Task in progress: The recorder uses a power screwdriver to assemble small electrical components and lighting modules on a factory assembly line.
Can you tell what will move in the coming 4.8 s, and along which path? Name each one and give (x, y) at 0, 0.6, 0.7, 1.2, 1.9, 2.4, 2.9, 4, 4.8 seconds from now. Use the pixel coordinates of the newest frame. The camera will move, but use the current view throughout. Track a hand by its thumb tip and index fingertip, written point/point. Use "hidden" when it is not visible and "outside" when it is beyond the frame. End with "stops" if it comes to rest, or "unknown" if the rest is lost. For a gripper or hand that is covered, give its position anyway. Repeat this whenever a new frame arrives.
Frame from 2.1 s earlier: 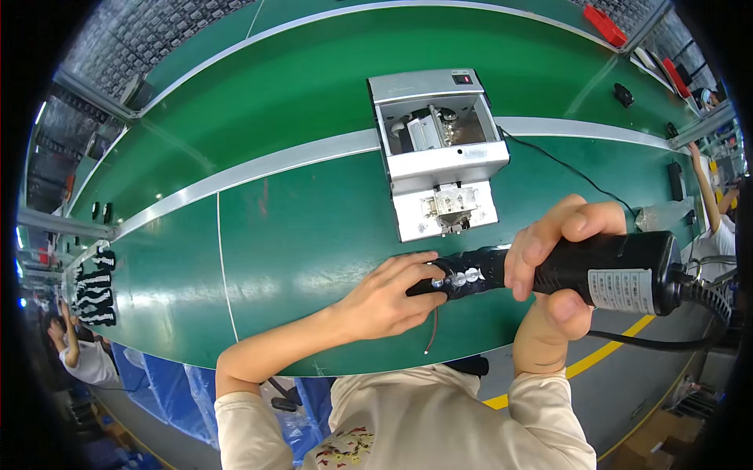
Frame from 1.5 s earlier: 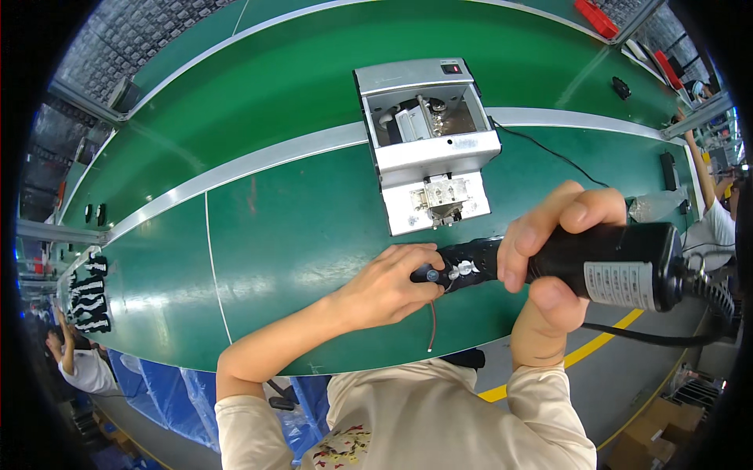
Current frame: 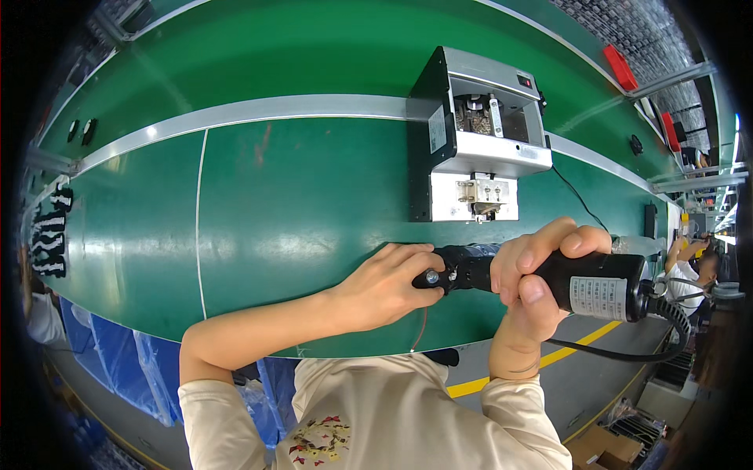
black electric screwdriver: (559, 280) (549, 296) (556, 287) (606, 197) (613, 242) (606, 211) (587, 302) (538, 353) (617, 276)
right hand: (526, 286)/(574, 241) (477, 296)/(524, 263) (501, 300)/(546, 252) (577, 172)/(628, 135) (606, 220)/(663, 188) (580, 184)/(633, 150) (573, 296)/(631, 261) (479, 349)/(534, 339) (625, 268)/(675, 222)

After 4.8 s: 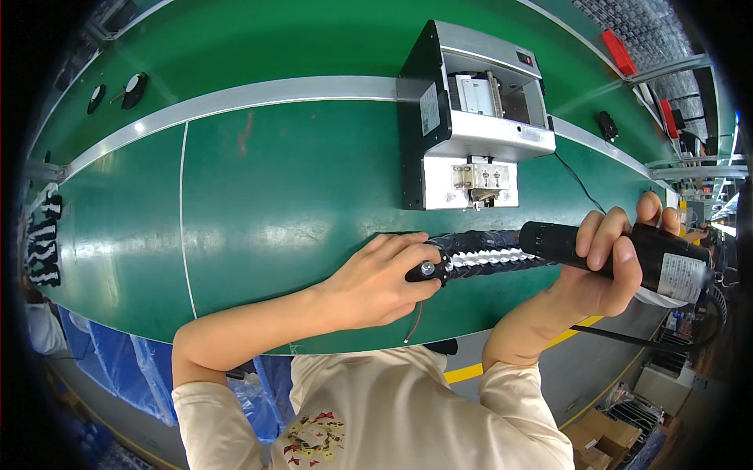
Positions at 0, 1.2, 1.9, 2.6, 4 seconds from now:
black round module with red wire: (426, 267) (557, 61) stops
black round module with red wire: (134, 89) (145, 61) (314, 200) (436, 268) (422, 269)
left hand: (410, 297)/(435, 287) (192, 76)/(173, 57) (283, 180)/(280, 177) (409, 294)/(431, 286) (413, 294)/(425, 287)
right hand: (623, 248)/(672, 203) (591, 252)/(637, 221) (574, 272)/(605, 215) (645, 333)/(603, 216) (656, 324)/(612, 195)

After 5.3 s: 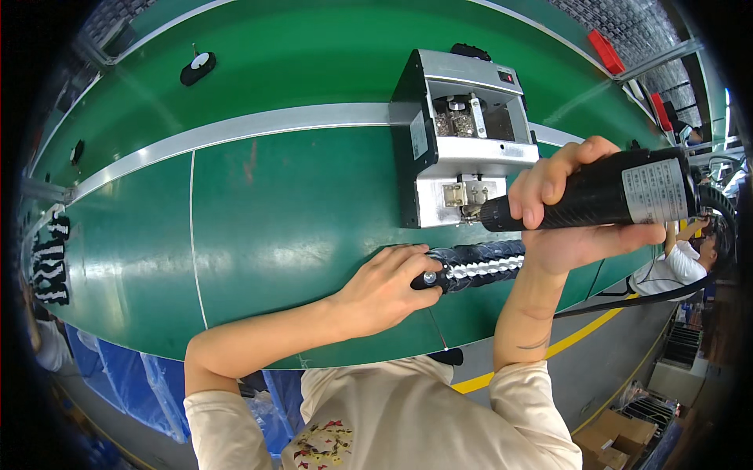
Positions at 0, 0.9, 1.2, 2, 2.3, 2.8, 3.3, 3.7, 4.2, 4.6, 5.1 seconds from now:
black electric screwdriver: (588, 196) (543, 316) (614, 256) (610, 219) (593, 194) (561, 295) (541, 334) (594, 302) (607, 299) (598, 283) (594, 293)
black round module with red wire: (428, 275) (428, 276) (427, 276) (427, 277) (427, 275) (428, 276) (428, 274) (427, 273) (265, 60) (266, 39) (266, 39)
black round module with red wire: (198, 68) (198, 68) (198, 68) (198, 68) (198, 68) (198, 68) (198, 68) (198, 68) (198, 68) (379, 30) (339, 238)
left hand: (421, 300)/(434, 292) (422, 303)/(434, 295) (420, 302)/(436, 293) (421, 301)/(434, 294) (421, 301)/(435, 292) (419, 302)/(435, 293) (416, 304)/(435, 296) (415, 305)/(437, 289) (246, 88)/(269, 51) (370, 52)/(361, 41) (300, 204)/(300, 205)
right hand: (661, 273)/(592, 148) (550, 333)/(524, 290) (683, 317)/(663, 212) (686, 290)/(636, 147) (667, 268)/(587, 139) (622, 344)/(559, 260) (500, 336)/(513, 309) (647, 352)/(628, 259) (637, 345)/(611, 252) (634, 328)/(599, 239) (632, 339)/(599, 244)

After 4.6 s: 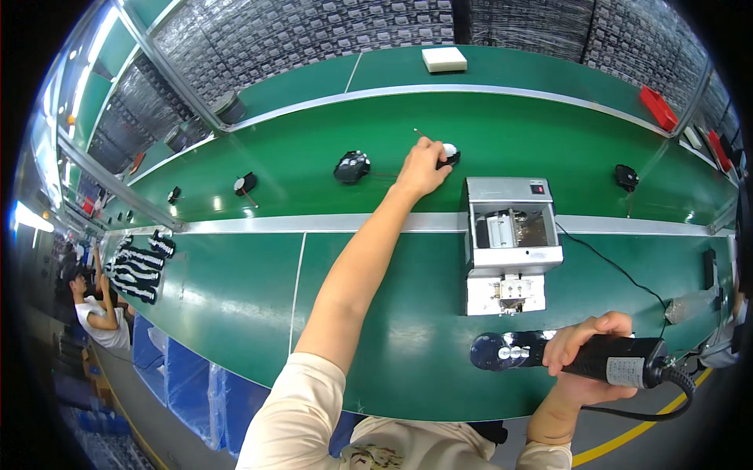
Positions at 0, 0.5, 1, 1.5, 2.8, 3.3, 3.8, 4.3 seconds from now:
black electric screwdriver: (600, 356) (595, 365) (602, 362) (601, 358) (587, 297) (649, 259) (598, 304) (570, 339)
black round module with red wire: (446, 156) (403, 309) (431, 336) (488, 346) (474, 355) stops
left hand: (449, 167)/(441, 157) (385, 286)/(385, 287) (419, 357)/(422, 353) (470, 373)/(494, 363) (467, 379)/(480, 374) stops
right hand: (634, 396)/(605, 317) (631, 407)/(603, 322) (636, 408)/(602, 317) (635, 406)/(603, 314) (655, 347)/(590, 237) (716, 322)/(682, 200) (672, 371)/(624, 238) (634, 384)/(578, 291)

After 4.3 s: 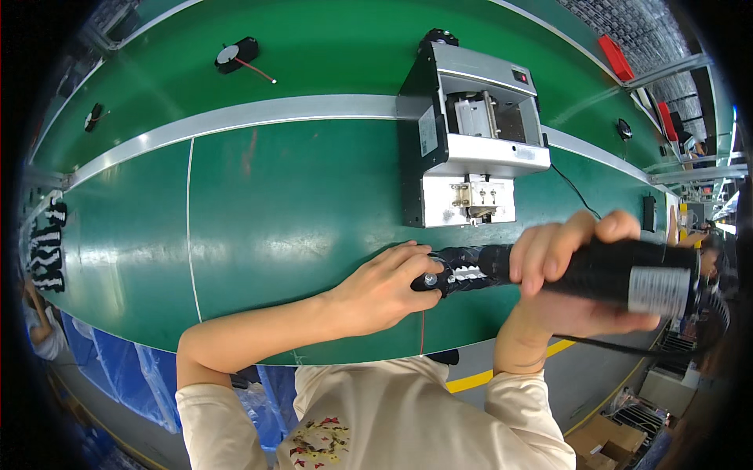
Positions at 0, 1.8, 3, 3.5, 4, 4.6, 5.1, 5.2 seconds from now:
black electric screwdriver: (592, 271) (553, 307) (622, 293) (611, 289) (614, 299) stops
black round module with red wire: (428, 276) (428, 275) (310, 90) (391, 43) stops
black round module with red wire: (237, 55) (237, 55) (237, 55) (399, 38) (423, 114) (459, 286) (472, 275) (471, 276)
left hand: (417, 303)/(435, 295) (417, 301)/(435, 293) (274, 130)/(284, 102) (390, 63)/(390, 40) (224, 211)/(263, 148) (418, 305)/(432, 298) (426, 307)/(451, 292) (427, 304)/(451, 292)
right hand: (657, 331)/(611, 214) (606, 358)/(556, 263) (652, 345)/(648, 225) (645, 342)/(625, 223) (640, 358)/(630, 234) (641, 364)/(622, 236) (642, 363)/(627, 232) (644, 360)/(632, 229)

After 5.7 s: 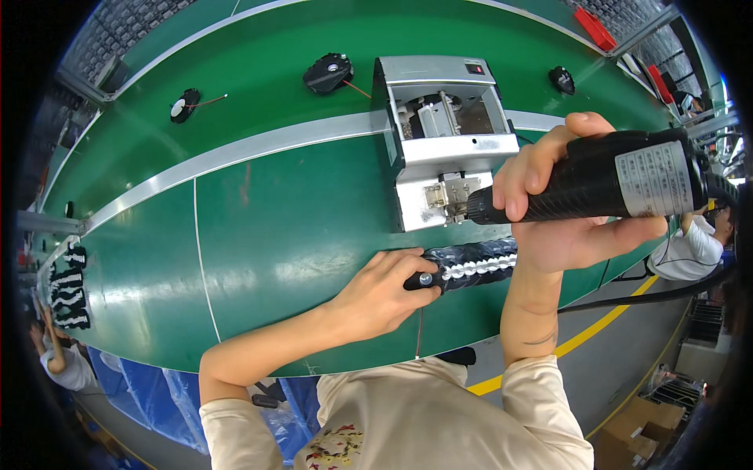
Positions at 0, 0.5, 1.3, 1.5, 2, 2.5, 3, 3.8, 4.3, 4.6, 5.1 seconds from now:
black electric screwdriver: (588, 186) (569, 234) (518, 287) (521, 276) (567, 172) (540, 292) (518, 331) (599, 267) (594, 255) (595, 271) (590, 267)
black round module with red wire: (424, 275) (412, 278) (413, 277) (412, 279) (414, 276) (414, 276) (414, 276) (248, 162) (213, 91) stops
black round module with red wire: (185, 105) (185, 105) (185, 105) (185, 105) (185, 105) (185, 105) (185, 105) (185, 105) (326, 53) (279, 101) (388, 288)
left hand: (415, 303)/(437, 293) (414, 305)/(433, 295) (414, 304)/(431, 295) (415, 304)/(433, 294) (416, 302)/(433, 293) (416, 304)/(434, 294) (413, 312)/(432, 297) (248, 189)/(252, 156) (337, 73)/(328, 53) (275, 129)/(263, 76) (370, 308)/(384, 275)
right hand: (670, 242)/(574, 99) (655, 289)/(569, 163) (558, 358)/(477, 246) (588, 335)/(495, 226) (661, 238)/(549, 108) (610, 339)/(535, 246) (483, 343)/(494, 303) (652, 313)/(614, 182) (641, 298)/(591, 185) (642, 313)/(586, 194) (641, 312)/(570, 193)

